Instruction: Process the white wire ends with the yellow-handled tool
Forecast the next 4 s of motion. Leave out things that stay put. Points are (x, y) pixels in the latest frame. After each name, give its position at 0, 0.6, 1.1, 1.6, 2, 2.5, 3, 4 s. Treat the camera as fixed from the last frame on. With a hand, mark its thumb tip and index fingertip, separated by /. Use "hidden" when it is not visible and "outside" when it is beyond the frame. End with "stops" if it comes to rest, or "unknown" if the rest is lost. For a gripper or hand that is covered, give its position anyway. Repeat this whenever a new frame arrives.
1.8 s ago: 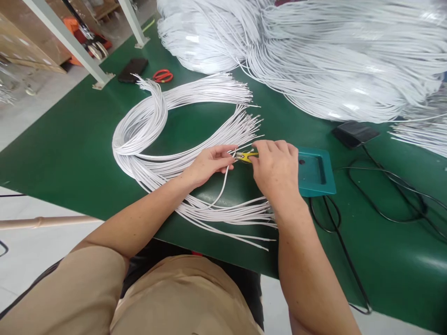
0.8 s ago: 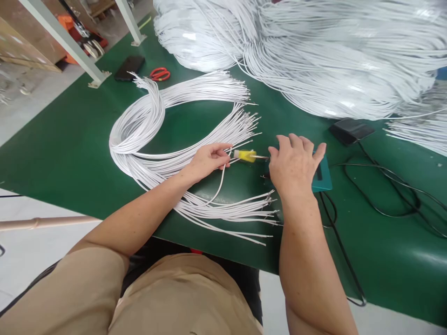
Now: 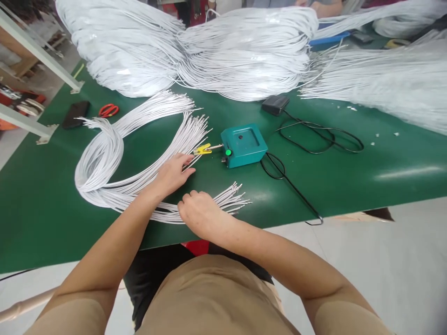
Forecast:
white wire: hidden hidden hidden (210, 170) (170, 179) (174, 171) (184, 158) (181, 171)
white wire: hidden hidden hidden (201, 168) (188, 146) (179, 141) (181, 145) (184, 149)
left hand: (193, 168)/(194, 157) (191, 166)/(191, 161) (184, 169)/(186, 161) (190, 183)/(194, 180) (196, 160)/(193, 151) (191, 146)/(185, 148) (191, 150)/(184, 156) (192, 153)/(195, 141)
right hand: (191, 212)/(187, 213) (173, 235)/(171, 237) (173, 239)/(172, 241) (174, 238)/(175, 240) (197, 146)/(200, 146) (185, 138)/(189, 140) (188, 143)/(189, 144) (193, 145)/(195, 148)

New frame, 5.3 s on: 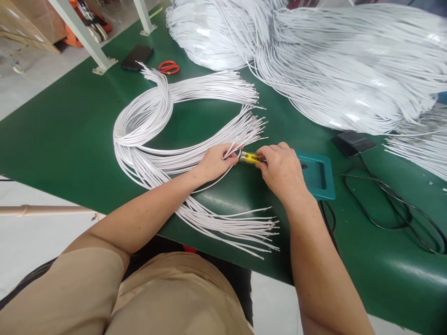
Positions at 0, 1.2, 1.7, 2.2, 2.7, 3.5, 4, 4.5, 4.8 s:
white wire: (218, 181) (214, 195) (227, 191) stops
white wire: (233, 152) (221, 172) (228, 182) (230, 181) (229, 180) (229, 180) (228, 181) (242, 164) (228, 181)
white wire: (228, 151) (234, 146) (238, 157) (231, 155) (232, 154) (231, 153) (232, 156) stops
left hand: (236, 160)/(242, 149) (244, 153)/(245, 154) (254, 167)/(237, 163) (250, 161)/(231, 162) (252, 162)/(244, 157) (251, 162)/(255, 141) (247, 162)/(256, 144) (247, 163)/(257, 155) (245, 163)/(253, 151)
right hand: (261, 161)/(257, 157) (234, 177)/(232, 185) (254, 154)/(252, 158) (256, 154)/(252, 152) (254, 155)/(253, 154) (252, 158)/(249, 158) (259, 152)/(252, 151) (252, 158)/(251, 159) (255, 157)/(250, 156)

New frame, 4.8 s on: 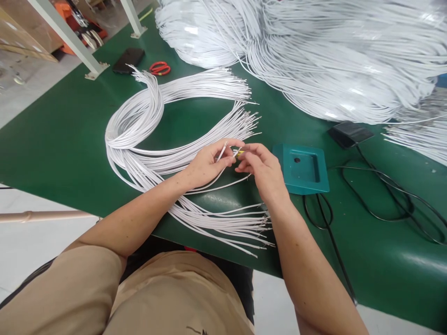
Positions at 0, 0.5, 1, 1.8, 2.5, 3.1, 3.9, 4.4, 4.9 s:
white wire: (218, 178) (219, 177) (220, 177) (218, 178) (221, 201) stops
white wire: (221, 154) (219, 149) (219, 147) (216, 147) (209, 176) (233, 158) (222, 175) (235, 157) (220, 180)
left hand: (235, 159)/(243, 147) (234, 158)/(236, 146) (228, 159)/(232, 146) (227, 158)/(231, 145) (235, 155)/(238, 146) (238, 162)/(237, 145) (241, 164)/(241, 141) (237, 162)/(244, 150) (238, 162)/(238, 150)
right hand: (245, 153)/(240, 152) (245, 151)/(241, 153) (256, 155)/(249, 157) (269, 148)/(271, 137) (232, 162)/(231, 167) (238, 153)/(235, 153) (239, 155)/(236, 146) (239, 154)/(238, 152) (242, 153)/(241, 161)

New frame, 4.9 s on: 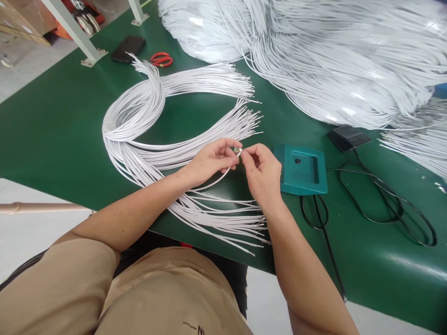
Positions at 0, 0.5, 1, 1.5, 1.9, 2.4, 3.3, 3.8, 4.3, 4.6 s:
white wire: (221, 178) (219, 176) (219, 174) (220, 175) (220, 174) (218, 175) (224, 180) (223, 185) (228, 185) hidden
left hand: (240, 160)/(241, 148) (234, 158)/(236, 145) (237, 159)/(238, 145) (234, 159)/(236, 145) (232, 158)/(234, 145) (231, 160)/(234, 148) (240, 163)/(248, 145) (243, 167)/(249, 148) (216, 203)/(223, 183) (191, 212)/(197, 204)
right hand: (245, 152)/(243, 159) (249, 148)/(245, 149) (246, 149)/(242, 150) (254, 157)/(251, 153) (254, 156)/(248, 151) (251, 154)/(248, 152) (245, 153)/(241, 158) (244, 155)/(242, 160) (313, 137)/(299, 140) (300, 139)/(288, 144)

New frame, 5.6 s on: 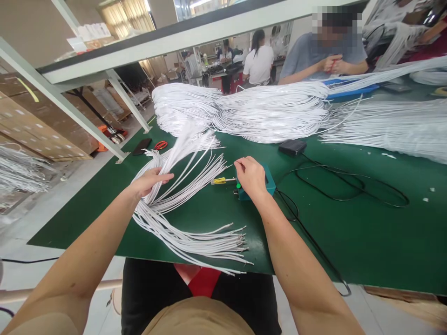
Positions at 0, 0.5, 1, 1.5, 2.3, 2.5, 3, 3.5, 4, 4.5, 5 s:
bunch of white wires: (168, 163) (165, 152) (205, 190) (209, 197) stops
white wire: hidden hidden hidden (207, 188) (204, 198) (204, 198) (204, 200) (203, 199) (206, 201) stops
left hand: (177, 178)/(171, 181) (175, 158)/(175, 153) (213, 173)/(214, 171) (209, 182)/(210, 181) (209, 185)/(207, 184) (209, 185)/(206, 183) (210, 188)/(209, 186) (208, 186)/(206, 180) (207, 189)/(213, 176) (207, 187)/(210, 176) (208, 187)/(209, 177)
right hand: (237, 162)/(234, 167) (237, 162)/(234, 167) (218, 166)/(217, 172) (207, 176)/(211, 180) (206, 174)/(207, 179) (207, 176)/(208, 179) (206, 170)/(210, 179) (206, 174)/(207, 177) (212, 177)/(211, 181) (218, 178)/(218, 177) (223, 180)/(221, 181)

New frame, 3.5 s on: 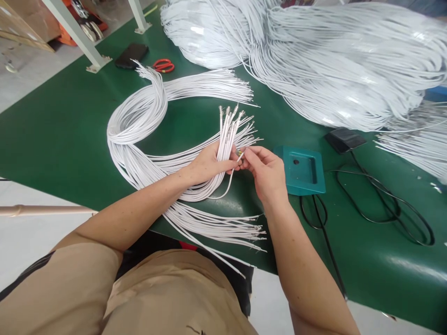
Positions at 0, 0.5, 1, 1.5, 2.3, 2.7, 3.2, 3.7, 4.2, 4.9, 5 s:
white wire: (230, 182) (230, 184) (229, 183) (228, 182) (226, 182) (227, 181) (235, 204) stops
white wire: hidden hidden hidden hidden hidden hidden hidden (245, 149) (243, 169) (237, 184) (237, 183)
left hand: (239, 165)/(237, 153) (236, 168)/(247, 150) (234, 163)/(238, 147) (233, 162)/(236, 146) (229, 162)/(234, 148) (231, 161)/(234, 149) (236, 158)/(236, 148) (246, 165)/(241, 159) (247, 176)/(232, 169) (245, 162)/(226, 159) (244, 162)/(226, 158)
right hand: (246, 148)/(243, 151) (247, 152)/(243, 158) (252, 155)/(250, 151) (254, 158)/(249, 158) (263, 152)/(263, 147) (250, 155)/(249, 151) (223, 181)/(226, 193) (244, 147)/(246, 154) (246, 147)/(251, 158) (256, 138)/(250, 149) (261, 135)/(251, 146)

